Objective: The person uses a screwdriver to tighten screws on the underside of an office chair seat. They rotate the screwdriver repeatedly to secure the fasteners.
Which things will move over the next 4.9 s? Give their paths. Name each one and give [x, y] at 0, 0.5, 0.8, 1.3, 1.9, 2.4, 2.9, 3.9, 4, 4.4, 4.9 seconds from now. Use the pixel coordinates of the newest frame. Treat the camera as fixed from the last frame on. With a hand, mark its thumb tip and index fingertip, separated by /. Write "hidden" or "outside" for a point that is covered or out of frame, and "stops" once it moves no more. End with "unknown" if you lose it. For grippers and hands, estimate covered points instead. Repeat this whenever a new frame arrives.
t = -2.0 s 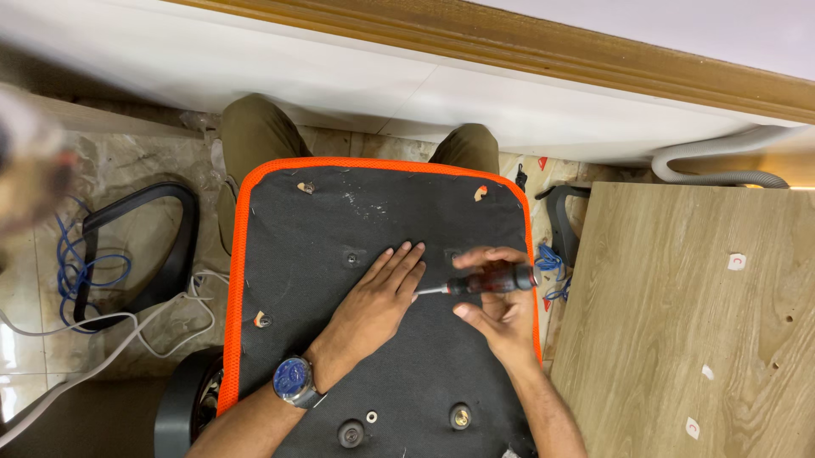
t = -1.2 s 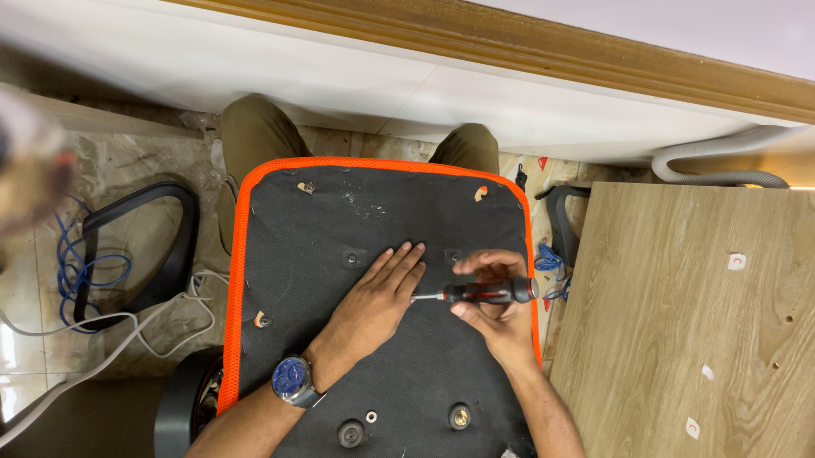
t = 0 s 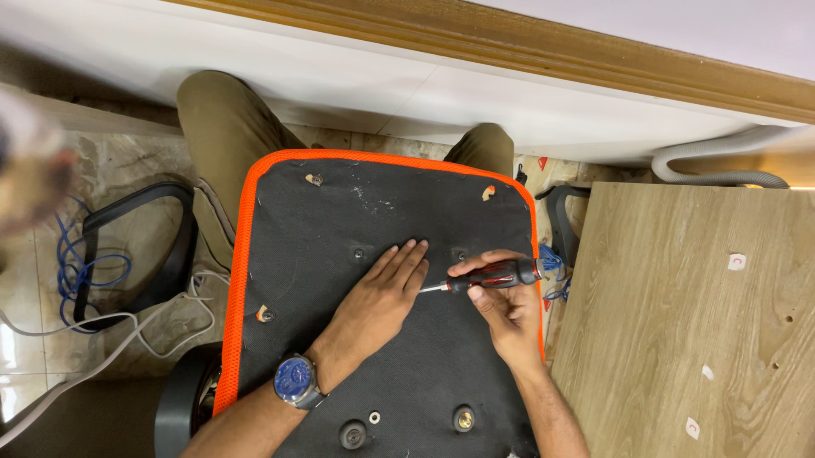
black and red screwdriver: [489, 276] [497, 282] [492, 284] [496, 297] [496, 280] [492, 288] [494, 295] [492, 294] [495, 302] [495, 294] [489, 283]
right hand: [469, 284]/[482, 254] [476, 287]/[498, 262] [468, 292]/[488, 258] [470, 305]/[490, 272] [472, 310]/[499, 266] [469, 297]/[489, 264] [472, 304]/[501, 267] [471, 303]/[492, 273] [468, 305]/[493, 276] [476, 297]/[501, 267] [482, 302]/[496, 267]

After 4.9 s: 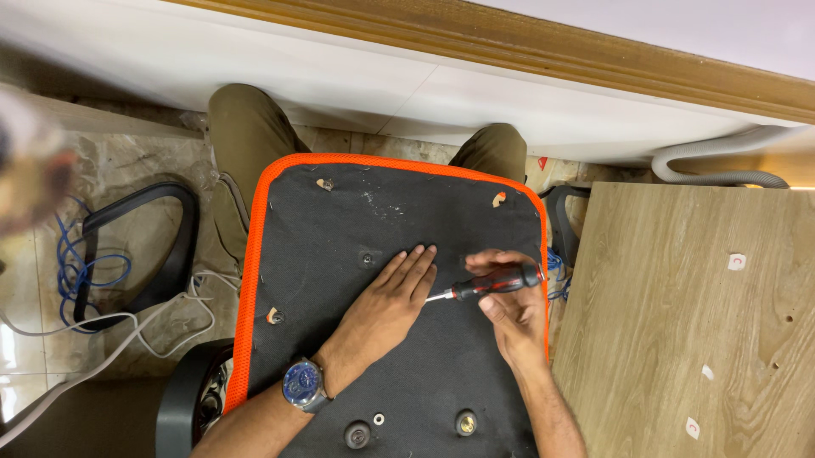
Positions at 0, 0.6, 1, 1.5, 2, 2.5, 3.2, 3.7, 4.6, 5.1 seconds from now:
black and red screwdriver: [490, 282] [494, 295] [497, 290] [516, 295] [536, 297] [510, 313] [508, 303] [504, 304] [495, 299] [496, 311]
left hand: [416, 293]/[429, 267] [426, 297]/[432, 263] [422, 295]/[432, 266] [430, 329]/[439, 283] [432, 339]/[435, 329] [435, 308]/[446, 278] [429, 302]/[442, 275] [433, 301]/[441, 269] stops
right hand: [484, 301]/[498, 267] [477, 304]/[497, 275] [473, 297]/[496, 266] [513, 295]/[522, 273] [545, 292]/[547, 273] [482, 320]/[514, 295] [493, 310]/[524, 283] [480, 331]/[505, 291] [475, 313]/[492, 278] [465, 320]/[494, 285]

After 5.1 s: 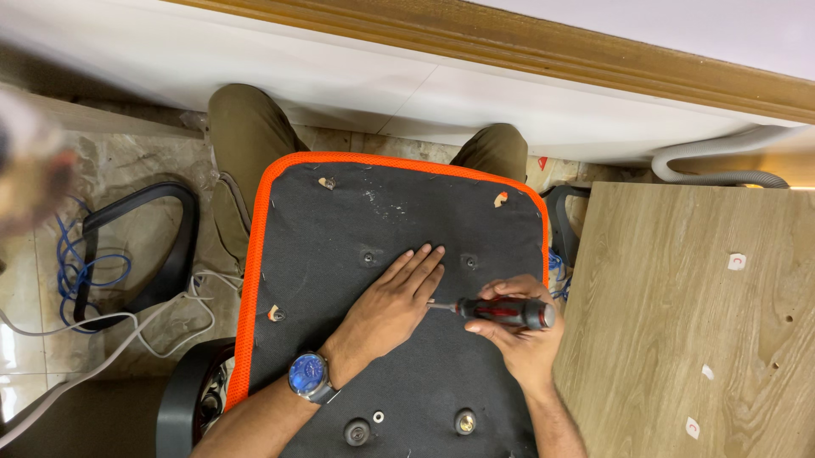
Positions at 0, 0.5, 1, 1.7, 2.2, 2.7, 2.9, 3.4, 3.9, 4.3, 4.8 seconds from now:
black and red screwdriver: [497, 310] [501, 296] [497, 289] [498, 284] [497, 300] [504, 304] [497, 287] [494, 299] [502, 301] [502, 305] [496, 288]
right hand: [466, 319]/[495, 284] [476, 323]/[501, 278] [481, 303]/[497, 268] [484, 315]/[503, 275] [474, 310]/[499, 276] [471, 307]/[497, 283] [485, 313]/[503, 275] [476, 311]/[497, 276] [469, 315]/[498, 276] [472, 314]/[498, 279] [477, 320]/[500, 278]

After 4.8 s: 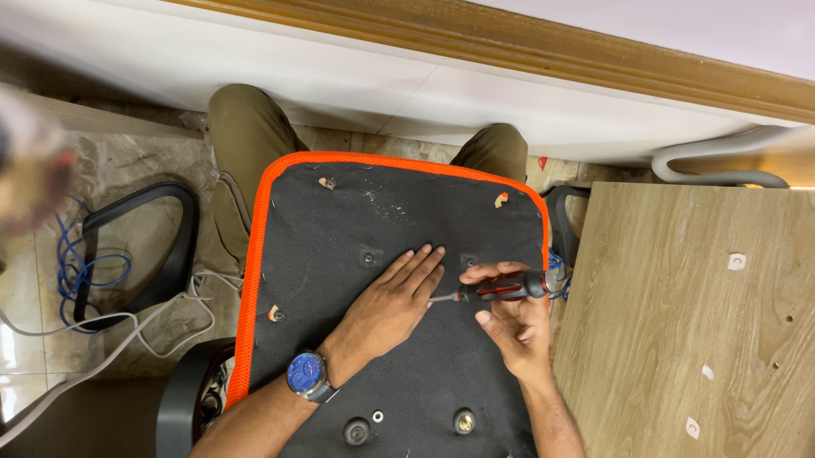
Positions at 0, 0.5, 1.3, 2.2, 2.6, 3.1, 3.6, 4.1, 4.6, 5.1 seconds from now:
right hand: [477, 320]/[500, 279] [475, 310]/[497, 276] [470, 312]/[498, 278] [478, 319]/[502, 280] [479, 320]/[503, 282] [479, 314]/[501, 278] [487, 308]/[503, 272] [481, 305]/[498, 272] [474, 312]/[495, 284] [487, 300]/[505, 269]

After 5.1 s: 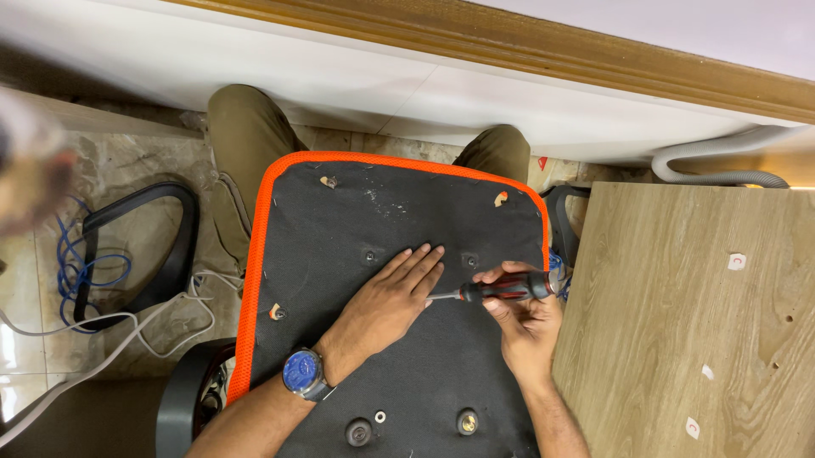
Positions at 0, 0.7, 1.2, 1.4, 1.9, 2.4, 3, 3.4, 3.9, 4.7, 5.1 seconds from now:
black and red screwdriver: [499, 289] [501, 294] [489, 278] [493, 295] [506, 299] [505, 303] [492, 292] [500, 285] [506, 291] [489, 275] [492, 288]
right hand: [486, 300]/[505, 269] [480, 305]/[504, 269] [474, 308]/[495, 262] [470, 303]/[502, 264] [482, 303]/[503, 276] [475, 311]/[504, 272] [472, 308]/[489, 272] [484, 311]/[507, 270] [491, 306]/[511, 273] [472, 300]/[490, 260] [473, 311]/[495, 274]

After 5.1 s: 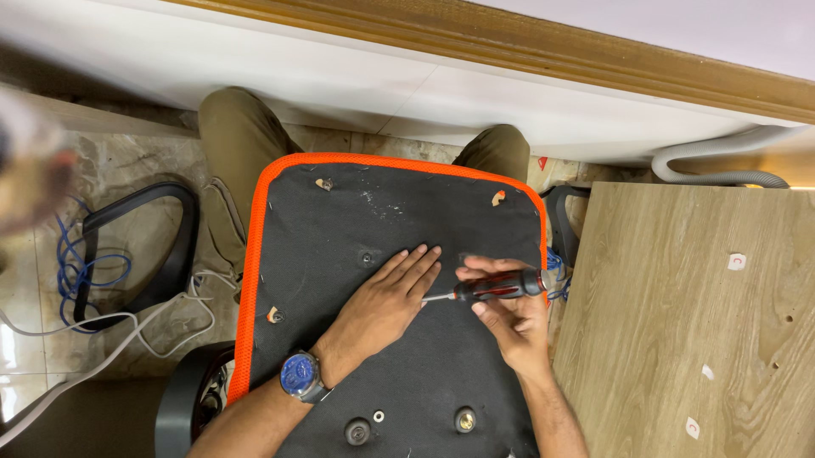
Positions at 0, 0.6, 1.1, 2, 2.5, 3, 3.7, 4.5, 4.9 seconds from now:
black and red screwdriver: [492, 288] [510, 304] [495, 297] [505, 295] [505, 304] [495, 284] [501, 300] [496, 286] [494, 286]
right hand: [472, 310]/[495, 274] [483, 307]/[508, 284] [472, 310]/[499, 274] [484, 305]/[502, 274] [480, 308]/[512, 277] [478, 311]/[498, 274] stops

